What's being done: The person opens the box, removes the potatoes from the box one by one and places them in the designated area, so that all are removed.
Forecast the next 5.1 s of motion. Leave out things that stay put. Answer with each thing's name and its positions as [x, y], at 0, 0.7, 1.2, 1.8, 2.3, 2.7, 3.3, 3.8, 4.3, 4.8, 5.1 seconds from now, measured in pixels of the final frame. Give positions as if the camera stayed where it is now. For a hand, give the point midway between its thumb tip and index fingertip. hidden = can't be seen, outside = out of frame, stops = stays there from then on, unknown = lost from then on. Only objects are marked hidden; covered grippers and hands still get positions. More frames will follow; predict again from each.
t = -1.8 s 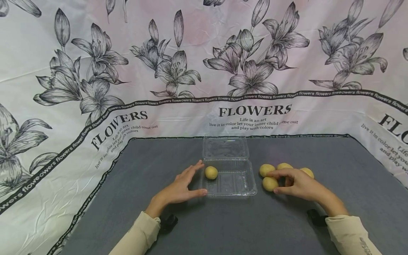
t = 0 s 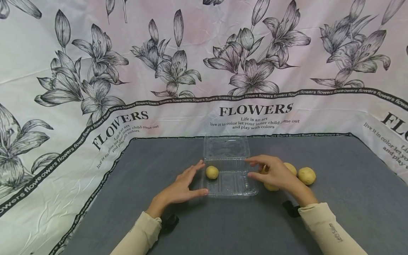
right hand: [249, 168] [233, 169] [224, 168] [219, 170] [217, 170] [214, 170] [214, 172] [214, 172] [213, 175] stops

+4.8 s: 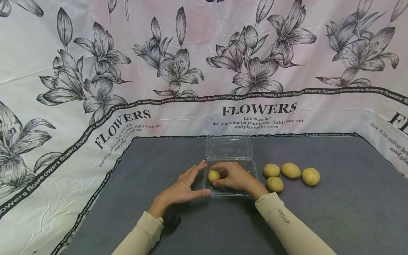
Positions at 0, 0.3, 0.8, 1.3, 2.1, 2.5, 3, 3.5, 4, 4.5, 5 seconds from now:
small round yellow potato: [214, 176] [215, 177] [216, 174] [220, 171] [229, 167] [233, 165] [240, 165] [247, 164] [256, 165] [265, 165] [275, 167]
right hand: [215, 176] [215, 176] [217, 174] [220, 171] [229, 167] [234, 165] [240, 165] [248, 164] [256, 164] [265, 164] [274, 165]

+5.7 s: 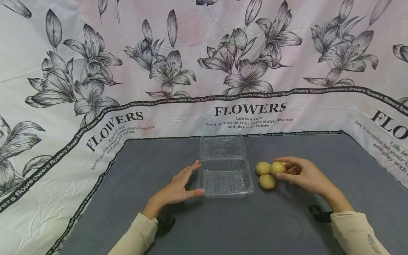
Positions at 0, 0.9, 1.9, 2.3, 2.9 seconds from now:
small round yellow potato: [278, 169] [283, 177] [282, 181] stops
right hand: [278, 167] [282, 175] [281, 180] stops

